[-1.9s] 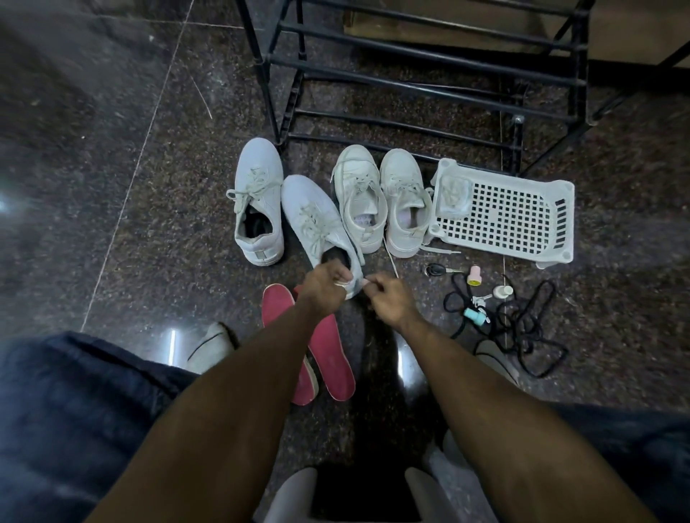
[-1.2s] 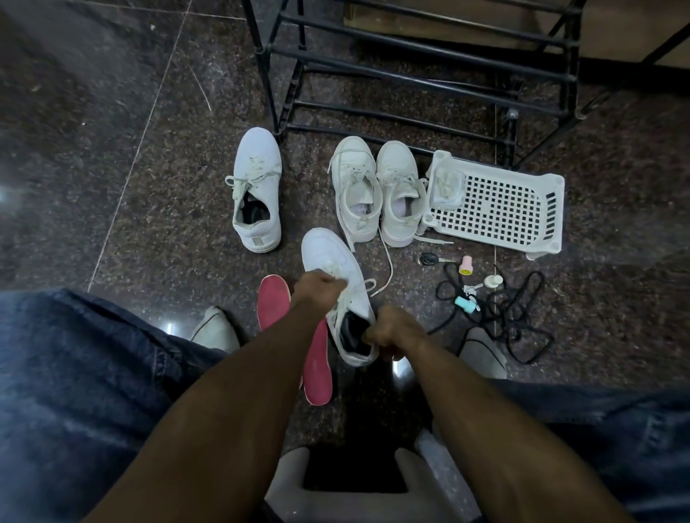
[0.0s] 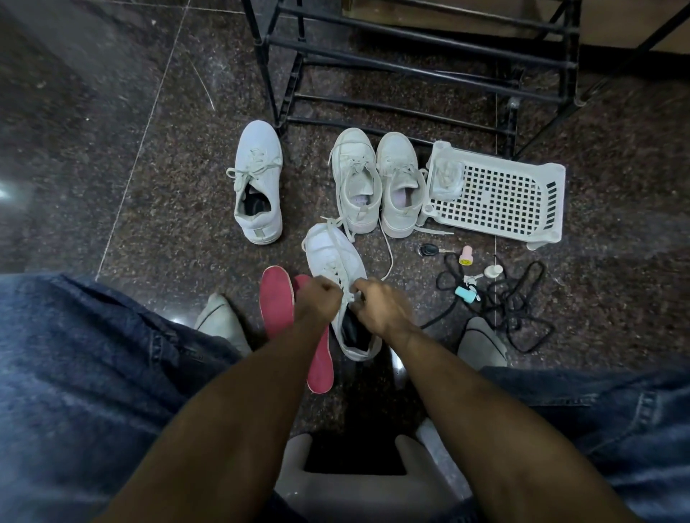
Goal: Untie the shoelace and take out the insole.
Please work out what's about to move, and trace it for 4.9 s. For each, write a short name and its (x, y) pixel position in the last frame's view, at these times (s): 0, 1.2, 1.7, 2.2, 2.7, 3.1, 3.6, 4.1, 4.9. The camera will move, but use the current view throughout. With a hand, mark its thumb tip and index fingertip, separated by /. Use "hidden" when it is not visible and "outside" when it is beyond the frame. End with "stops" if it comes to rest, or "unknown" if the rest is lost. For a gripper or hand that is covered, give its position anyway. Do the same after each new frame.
left hand: (332, 292)/(336, 299) (266, 204)/(276, 211) (337, 297)/(325, 285) (332, 301)/(321, 288) (347, 315)/(350, 303) (339, 319)/(338, 299) (346, 302)/(339, 305) (340, 279)/(339, 285) (344, 284)/(341, 291)
right hand: (354, 301)/(352, 291) (421, 218)/(424, 228) (348, 317)/(365, 292) (374, 297)/(374, 290) (371, 303)/(375, 293) (373, 309)/(369, 302) (371, 307)/(369, 301) (366, 309)/(368, 300) (338, 305)/(347, 306)

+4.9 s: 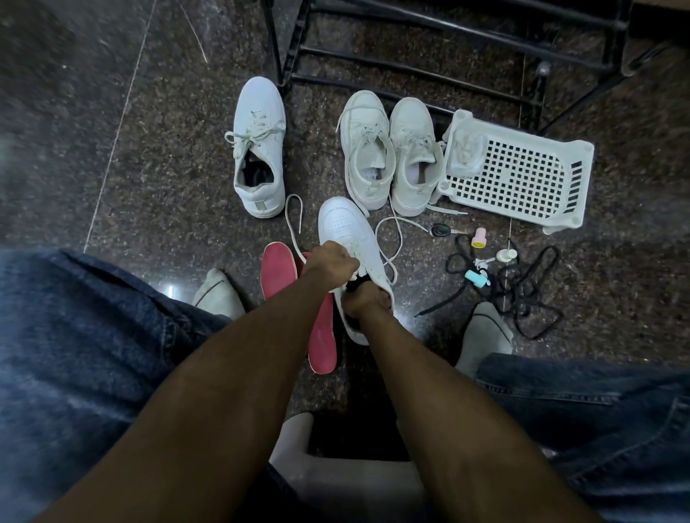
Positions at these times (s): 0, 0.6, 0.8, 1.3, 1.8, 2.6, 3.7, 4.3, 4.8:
white lace-up sneaker: (356, 262) (356, 266) (358, 265) (357, 267) (359, 268) (362, 272) (362, 274) (364, 272) (377, 265)
black insole: hidden hidden hidden hidden (375, 308) (387, 312) (414, 333) (454, 302) (357, 286)
left hand: (351, 265)/(348, 272) (354, 268)/(354, 276) (354, 269)/(357, 276) (352, 268)/(355, 276) (355, 269)/(357, 274) (365, 284)/(364, 289) (371, 283)/(368, 286) (365, 286)/(370, 289) (339, 261)/(341, 264)
right hand: (344, 287)/(352, 287) (352, 307)/(372, 292) (357, 293)/(362, 290) (372, 306)/(372, 301) (377, 297)/(373, 300) (400, 302)/(403, 301) (399, 313)/(408, 307) (458, 288)/(455, 284) (369, 284)/(371, 286)

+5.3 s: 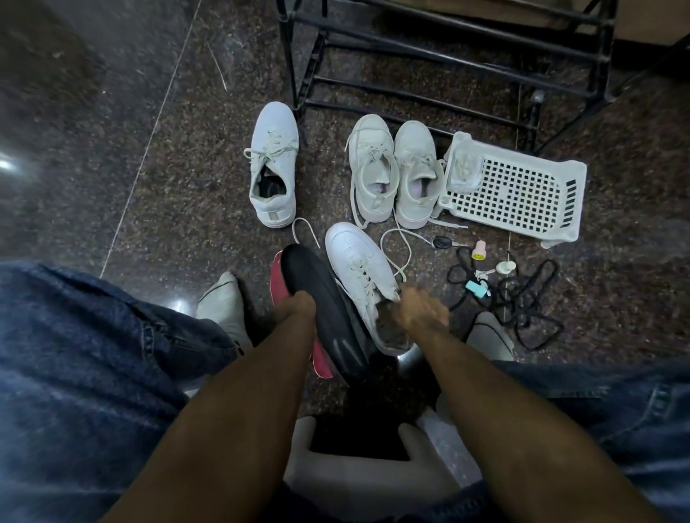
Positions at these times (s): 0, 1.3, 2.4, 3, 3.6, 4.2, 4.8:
white lace-up sneaker: (364, 287) (322, 172) (324, 153) (325, 163) stops
white lace-up sneaker: (274, 165) (274, 165) (275, 166) (274, 160) (332, 176) (393, 282) (411, 299)
black insole: (327, 313) (371, 311) stops
left hand: (306, 294)/(301, 293) (284, 205)/(276, 191) (289, 211)/(280, 207) (271, 181)/(275, 171) (348, 237)/(343, 227) (394, 258)/(390, 269) (395, 267)/(393, 263)
right hand: (395, 305)/(405, 294) (361, 171)/(357, 179) (322, 201)/(321, 189) (323, 191)/(321, 196) (358, 197)/(365, 201) (421, 282)/(432, 290) (428, 314)/(432, 309)

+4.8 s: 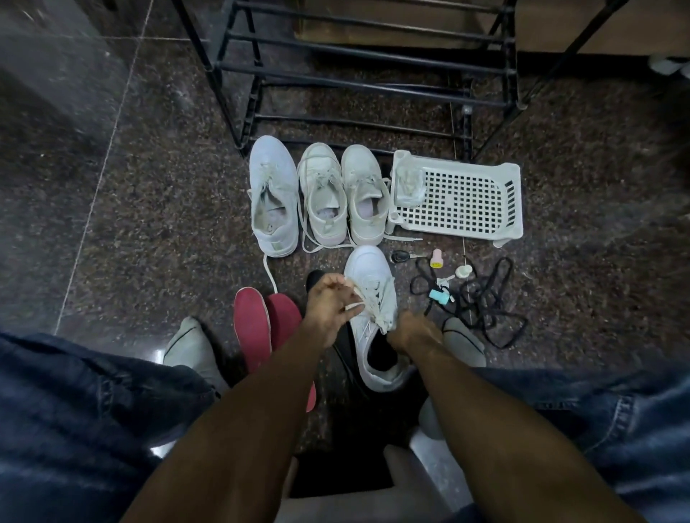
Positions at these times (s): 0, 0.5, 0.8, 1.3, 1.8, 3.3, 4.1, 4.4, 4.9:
white lace-up sneaker: (376, 317) (379, 316) (387, 314) stops
left hand: (351, 289)/(348, 286) (356, 291)/(347, 284) (384, 327)/(381, 320) (388, 324)/(390, 320) (388, 350)/(370, 350) (367, 330)/(361, 317) (378, 321)/(373, 324) (378, 330)/(372, 329) (379, 311)/(378, 313)
right hand: (393, 330)/(398, 324) (396, 331)/(401, 325) (404, 330)/(411, 325) (396, 336)/(408, 313) (406, 322)/(400, 323) (418, 319)/(419, 312) (405, 327)/(401, 326) (400, 321)/(403, 321) (390, 333)/(396, 337)

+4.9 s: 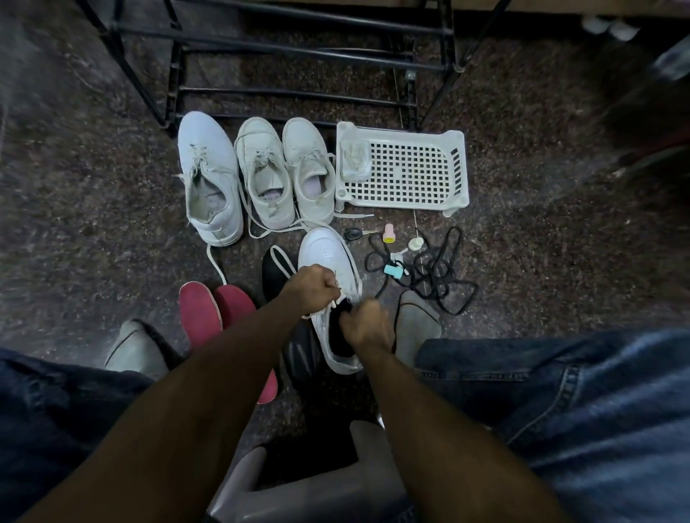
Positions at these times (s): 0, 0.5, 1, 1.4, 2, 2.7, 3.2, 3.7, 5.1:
white lace-up sneaker: (334, 294) (332, 294) (332, 294) (330, 295) (331, 299) (336, 306) (335, 326) (339, 312) (353, 256)
black insole: hidden hidden hidden hidden (352, 333) (389, 318) (342, 254) (280, 298) (265, 318)
left hand: (333, 293)/(332, 296) (333, 296)/(335, 299) (336, 296)/(335, 301) (335, 298)/(335, 301) (332, 302)/(333, 305) (340, 310)/(342, 313) (283, 257)/(314, 271) (273, 305)/(273, 300) (244, 323)/(243, 327)
right hand: (345, 314)/(352, 317) (327, 327)/(351, 318) (331, 328)/(349, 318) (342, 317)/(348, 317) (349, 322)/(351, 327) (394, 298)/(394, 297) (375, 254)/(371, 259) (359, 324)/(368, 310) (388, 244)/(391, 238)

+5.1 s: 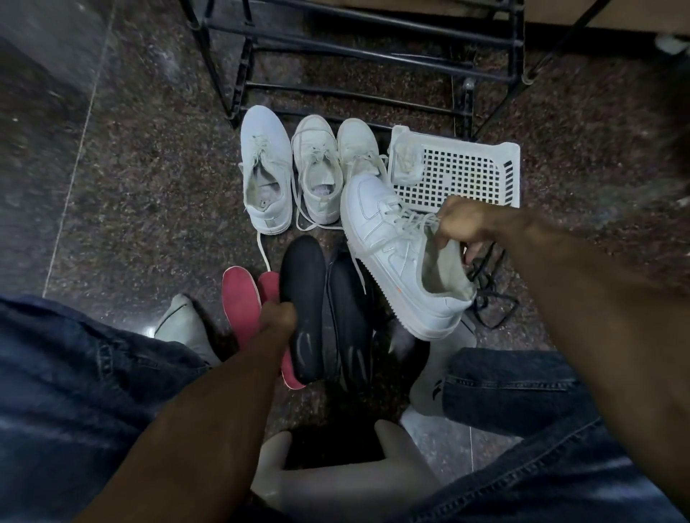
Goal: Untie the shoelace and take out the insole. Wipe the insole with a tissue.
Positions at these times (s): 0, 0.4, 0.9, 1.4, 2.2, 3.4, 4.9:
white lace-up sneaker: (404, 256) (400, 254) (308, 180) (167, 129) (203, 179) stops
black insole: (303, 307) (316, 317) stops
left hand: (284, 310)/(281, 314) (305, 318)/(301, 324) (292, 170)/(289, 180) (128, 140)/(122, 144) (211, 197)/(192, 179) (157, 131)/(168, 139) (302, 291)/(297, 296)
right hand: (438, 248)/(442, 242) (434, 245)/(441, 240) (337, 172)/(347, 187) (249, 120)/(263, 118) (306, 205)/(306, 211) (301, 231)/(303, 233) (405, 162)/(412, 149)

